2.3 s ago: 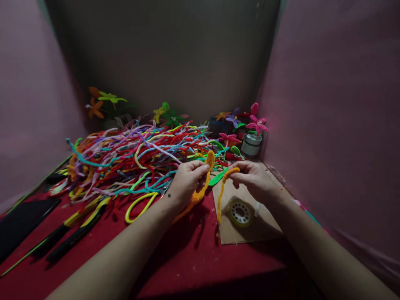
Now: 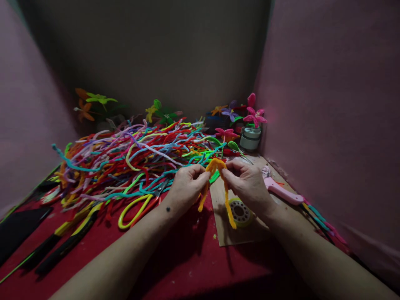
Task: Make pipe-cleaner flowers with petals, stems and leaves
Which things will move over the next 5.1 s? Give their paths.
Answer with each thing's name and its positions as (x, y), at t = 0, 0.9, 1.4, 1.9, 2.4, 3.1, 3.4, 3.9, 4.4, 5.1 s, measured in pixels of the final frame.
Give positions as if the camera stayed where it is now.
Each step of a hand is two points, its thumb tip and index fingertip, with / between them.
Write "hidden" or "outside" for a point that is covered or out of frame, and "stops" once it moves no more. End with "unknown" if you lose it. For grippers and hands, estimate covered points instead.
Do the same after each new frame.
orange pipe-cleaner petal piece: (211, 169) (212, 169) (213, 169) (211, 169) (211, 168) (213, 168) (212, 172) (213, 172) (213, 177) (212, 179)
orange pipe-cleaner petal piece: (222, 168) (219, 168) (218, 168) (216, 168) (217, 168) (219, 168) (217, 172) (217, 175) (215, 179) (214, 181)
left hand: (213, 174)/(209, 183) (214, 174)/(210, 183) (215, 174)/(214, 183) (215, 173)/(214, 184) (214, 172)/(212, 181) (216, 174)/(215, 176) (210, 169)/(208, 168) (211, 174)/(214, 165) (209, 173)/(211, 177) (211, 174)/(213, 178)
right hand: (221, 170)/(220, 174) (219, 170)/(218, 176) (217, 168)/(217, 175) (216, 170)/(215, 175) (214, 175)/(214, 184) (216, 178)/(216, 182) (219, 182)/(215, 188) (220, 184)/(218, 191) (217, 185)/(218, 193) (214, 189)/(217, 194)

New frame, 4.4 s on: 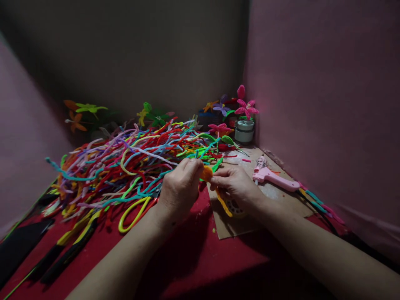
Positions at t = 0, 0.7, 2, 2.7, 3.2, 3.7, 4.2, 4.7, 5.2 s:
orange pipe-cleaner petal piece: (206, 172) (205, 175) (202, 167) (201, 170) (200, 169) (201, 172) (209, 164) (210, 160) (208, 166)
orange pipe-cleaner petal piece: (208, 174) (207, 176) (205, 169) (204, 171) (202, 169) (204, 173) (211, 165) (213, 160) (211, 166)
left hand: (200, 169)/(203, 173) (202, 170)/(205, 173) (195, 169)/(197, 166) (195, 170)/(198, 167) (192, 168)/(196, 167) (196, 170)/(199, 172) (203, 173)/(207, 157) (199, 167)/(197, 165) (200, 173)/(201, 172)
right hand: (210, 180)/(212, 188) (208, 184)/(211, 189) (214, 173)/(206, 178) (211, 177)/(206, 184) (209, 178)/(210, 182) (210, 178)/(213, 186) (213, 171)/(215, 180) (220, 164)/(215, 173) (218, 169)/(212, 175)

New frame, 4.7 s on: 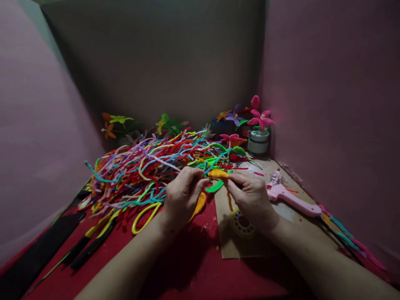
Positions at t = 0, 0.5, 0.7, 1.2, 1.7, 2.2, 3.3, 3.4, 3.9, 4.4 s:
orange pipe-cleaner petal piece: (217, 174) (216, 180) (215, 181) (215, 183) (213, 183) (213, 185) (225, 181) (225, 178) (228, 171) (226, 176)
orange pipe-cleaner petal piece: (221, 174) (219, 180) (218, 182) (217, 184) (216, 184) (215, 186) (227, 182) (227, 179) (231, 172) (228, 177)
left hand: (206, 181)/(205, 179) (207, 187)/(208, 185) (205, 187)/(208, 186) (207, 184)/(210, 183) (205, 182)/(208, 183) (206, 185)/(209, 185) (217, 187)/(220, 186) (217, 187)/(218, 180) (201, 170)/(201, 180) (213, 182)/(210, 185)
right hand: (228, 179)/(223, 187) (226, 183)/(220, 189) (224, 186)/(219, 192) (221, 187)/(217, 197) (216, 186)/(223, 187) (216, 191)/(220, 187) (216, 195)/(218, 190) (217, 193)/(218, 187) (222, 182)/(229, 182) (219, 188)/(223, 185)

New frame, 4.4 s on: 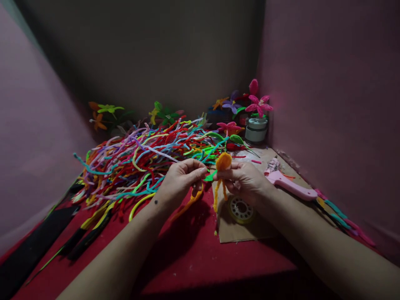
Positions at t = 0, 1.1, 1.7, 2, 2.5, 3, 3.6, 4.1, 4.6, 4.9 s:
orange pipe-cleaner petal piece: (223, 163) (215, 171) (213, 170) (220, 159) (223, 156) (223, 158) (223, 158) (217, 162) (203, 172) (194, 167)
orange pipe-cleaner petal piece: (225, 164) (218, 172) (216, 171) (223, 160) (225, 157) (225, 159) (225, 159) (219, 163) (205, 172) (196, 168)
orange pipe-cleaner petal with stem: (196, 194) (196, 194) (196, 194) (196, 194) (203, 192) (203, 172) (206, 180) (206, 190) stops
left hand: (209, 170)/(207, 173) (206, 176)/(209, 174) (208, 179)/(205, 158) (200, 182)/(198, 187) (195, 197)/(190, 203) (204, 185)/(199, 183) (210, 191)/(204, 192) (206, 176)/(205, 177) (214, 181)/(212, 180) (205, 176)/(207, 183)
right hand: (216, 175)/(220, 173) (218, 175)/(222, 179) (212, 181)/(213, 182) (219, 169)/(224, 168) (223, 165)/(228, 164) (221, 170)/(226, 168) (222, 171)/(224, 170) (214, 175)/(220, 177) (209, 179)/(215, 185) (262, 177)/(256, 165)

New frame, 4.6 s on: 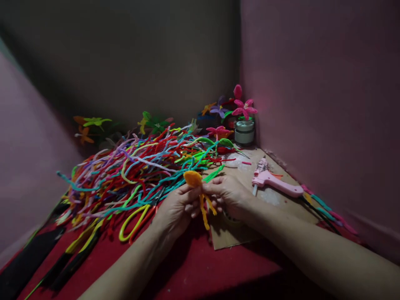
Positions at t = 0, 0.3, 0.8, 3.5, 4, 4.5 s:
orange pipe-cleaner petal piece: (193, 179) (183, 176) (195, 171) (187, 170) stops
orange pipe-cleaner petal piece: (195, 179) (185, 176) (198, 171) (189, 170) stops
pink hot glue gun: (271, 181) (268, 179) (265, 177) (222, 176) stops
left hand: (204, 188)/(203, 187) (194, 184)/(197, 191) (206, 184)/(209, 181) (191, 180)/(194, 185) stops
right hand: (199, 186)/(206, 192) (252, 179)/(245, 168) (273, 183)/(264, 161) (218, 185)/(207, 168) unknown

